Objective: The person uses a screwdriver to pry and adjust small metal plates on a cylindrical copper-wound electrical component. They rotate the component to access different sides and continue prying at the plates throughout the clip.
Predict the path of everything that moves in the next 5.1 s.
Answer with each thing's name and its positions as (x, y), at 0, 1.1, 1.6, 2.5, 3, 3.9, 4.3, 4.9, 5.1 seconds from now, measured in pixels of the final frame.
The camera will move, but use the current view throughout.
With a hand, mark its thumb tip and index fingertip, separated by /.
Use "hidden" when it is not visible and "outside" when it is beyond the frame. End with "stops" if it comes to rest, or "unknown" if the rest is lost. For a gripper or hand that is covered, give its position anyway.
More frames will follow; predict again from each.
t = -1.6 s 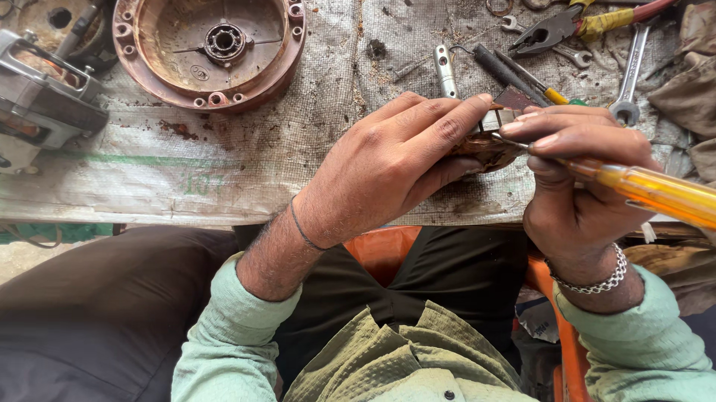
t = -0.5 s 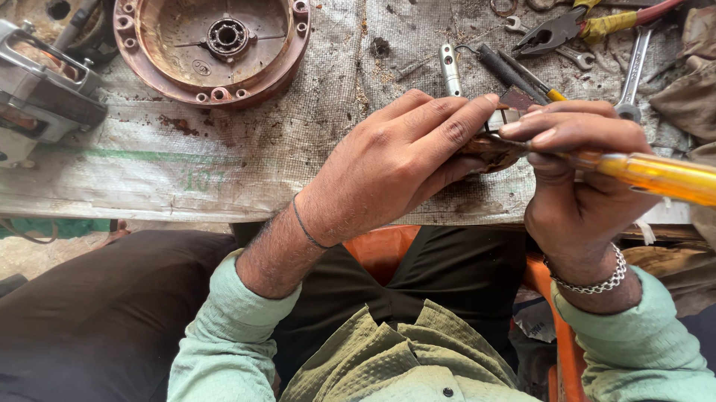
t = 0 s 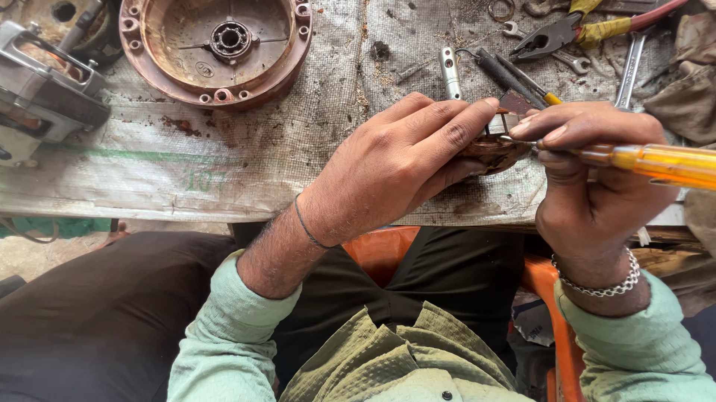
orange-handled tester screwdriver: (638, 159) (661, 152) (633, 214) (642, 182) (624, 233) (656, 203) (653, 210) (647, 218) (640, 226)
copper-wound stator with steel shaft: (479, 141) (479, 147) (471, 164) (474, 161) (473, 163) (479, 182) (479, 190) (479, 181) (479, 181)
left hand: (467, 172)/(495, 102) (471, 184)/(490, 114) (467, 202)/(486, 130) (473, 200)/(482, 131) (467, 202)/(481, 132) (460, 220)/(481, 149) (462, 223)/(482, 163) (461, 221)/(480, 151) (461, 218)/(480, 149)
right hand: (545, 135)/(568, 138) (569, 138)/(590, 136) (545, 184)/(562, 177) (541, 171)/(560, 170) (534, 196)/(556, 190) (616, 192)/(639, 167) (611, 207)/(629, 173) (595, 205)/(615, 181) (582, 215)/(605, 192)

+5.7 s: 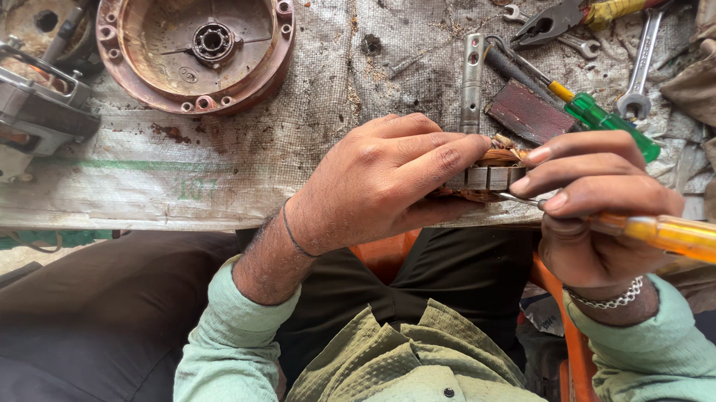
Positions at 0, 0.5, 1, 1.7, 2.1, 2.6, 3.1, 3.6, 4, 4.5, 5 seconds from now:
orange-handled tester screwdriver: (635, 227) (633, 237) (637, 221) (646, 241) (657, 222) (654, 228) (617, 311) (639, 273) (619, 286) (620, 281) (601, 265)
copper-wound stator with steel shaft: (474, 176) (475, 175) (475, 171) (479, 184) (479, 195) (478, 198) (476, 186) (470, 177) (469, 183) (467, 174) (470, 170)
left hand: (464, 217)/(478, 145) (462, 215)/(480, 141) (469, 209)/(480, 138) (459, 221)/(478, 156) (445, 226)/(480, 168) (442, 230)/(479, 173) (457, 222)/(485, 155) (457, 216)/(480, 139) (453, 222)/(479, 151) (453, 215)/(476, 141) (459, 209)/(488, 127)
right hand: (542, 216)/(559, 196) (548, 214)/(572, 195) (556, 213)/(563, 192) (568, 223)/(601, 201) (603, 217)/(625, 189) (592, 219)/(616, 197) (521, 250)/(559, 242) (545, 226)/(569, 216) (538, 250)/(563, 229) (531, 230)/(558, 220) (520, 217)/(549, 205)

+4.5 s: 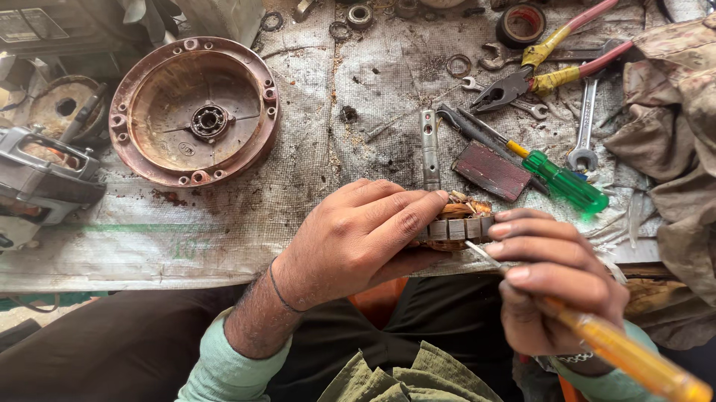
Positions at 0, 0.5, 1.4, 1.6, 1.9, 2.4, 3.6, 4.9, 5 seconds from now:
orange-handled tester screwdriver: (584, 325) (568, 309) (595, 271) (591, 274) (592, 272) (602, 264) (583, 309) (611, 280) (600, 257)
copper-wound stator with steel shaft: (441, 224) (443, 221) (442, 208) (444, 210) (445, 213) (447, 218) (448, 234) (450, 220) (447, 211)
left hand: (433, 262)/(445, 196) (438, 256)/(454, 184) (437, 247)/(453, 175) (440, 250)/(455, 177) (441, 248)/(456, 181) (438, 251)/(459, 184) (448, 270)/(463, 204) (442, 251)/(454, 183) (440, 244)/(447, 177)
right hand: (501, 276)/(524, 267) (493, 263)/(516, 252) (510, 240)/(540, 228) (503, 244)/(541, 230) (498, 245)/(531, 234) (508, 246)/(529, 233) (478, 261)/(489, 247) (537, 216)/(556, 214) (536, 199)/(557, 198)

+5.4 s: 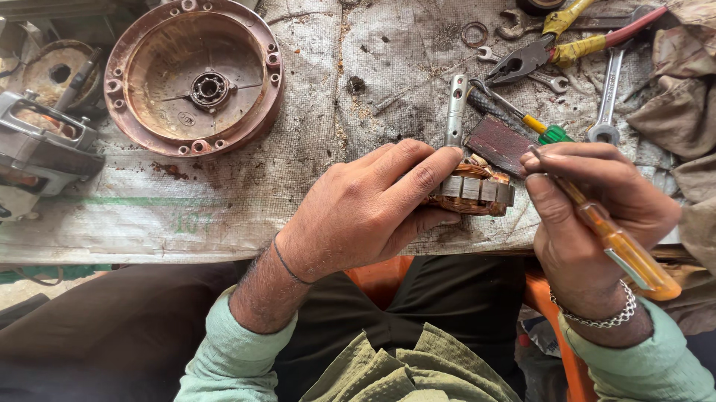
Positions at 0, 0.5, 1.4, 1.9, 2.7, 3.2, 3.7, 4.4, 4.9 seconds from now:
orange-handled tester screwdriver: (604, 227) (597, 265) (579, 268) (602, 250) (587, 207) (600, 204) (605, 201) (596, 212) (600, 202)
copper-wound stator with steel shaft: (458, 188) (458, 190) (459, 189) (460, 179) (457, 162) stops
left hand: (447, 220)/(460, 150) (454, 225)/(459, 154) (456, 224)/(468, 155) (456, 211)/(460, 125) (423, 178)/(451, 116) (423, 176)/(456, 121) (420, 177)/(461, 118) (428, 182)/(461, 130) (423, 182)/(460, 127)
right hand: (535, 171)/(552, 163) (533, 216)/(557, 203) (501, 227)/(520, 208) (519, 207)/(540, 199) (506, 163)/(525, 153) (507, 164)/(524, 155) (501, 168)/(521, 151) (493, 176)/(509, 159) (488, 177)/(510, 158)

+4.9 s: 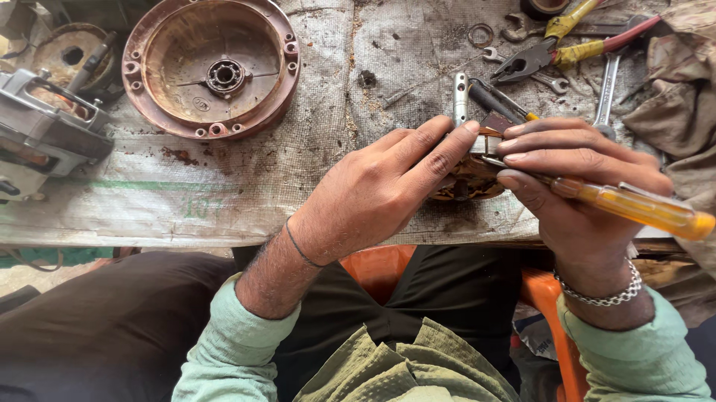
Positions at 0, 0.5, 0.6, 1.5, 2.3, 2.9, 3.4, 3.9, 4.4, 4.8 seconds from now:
orange-handled tester screwdriver: (599, 197) (601, 202) (602, 204) (603, 195) (597, 183) (592, 86) (594, 107) (595, 121) (600, 130) (601, 129)
left hand: (427, 177)/(466, 123) (443, 182)/(470, 130) (442, 180)/(467, 125) (448, 189)/(446, 113) (435, 157)/(438, 90) (440, 160)/(438, 96) (440, 162)/(442, 98) (437, 163)/(445, 97) (437, 164)/(446, 97) (437, 163)/(441, 102)
right hand: (491, 173)/(514, 154) (506, 173)/(524, 162) (505, 175)/(524, 161) (511, 162)/(530, 147) (511, 149)/(527, 131) (499, 98)/(526, 90) (499, 112)/(525, 107) (497, 117)/(534, 117) (504, 119)/(536, 119) (503, 121)/(537, 120)

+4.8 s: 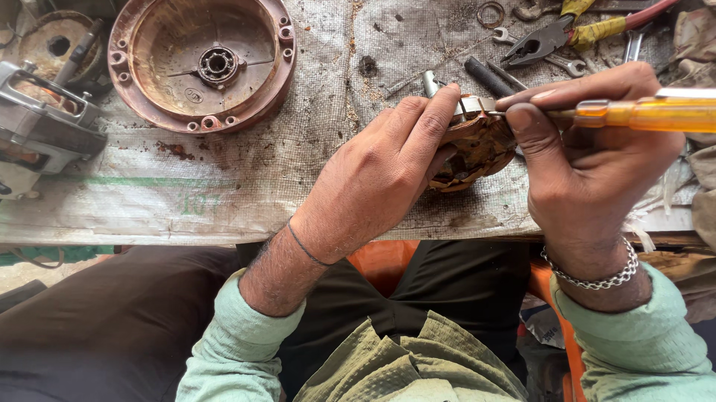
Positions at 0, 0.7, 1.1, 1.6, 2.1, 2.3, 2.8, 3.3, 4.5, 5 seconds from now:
orange-handled tester screwdriver: (621, 114) (604, 144) (567, 185) (566, 187) (562, 185) (562, 191) (560, 189) (570, 193) (578, 186) (587, 156)
right hand: (514, 107)/(551, 105) (510, 123)/(547, 128) (491, 127)/(522, 128) (492, 128)/(520, 131) (487, 130)/(518, 132) (492, 132)/(518, 130) (489, 131)/(517, 134) (492, 128)/(519, 128) (512, 126)/(541, 123) (531, 110)/(549, 91)

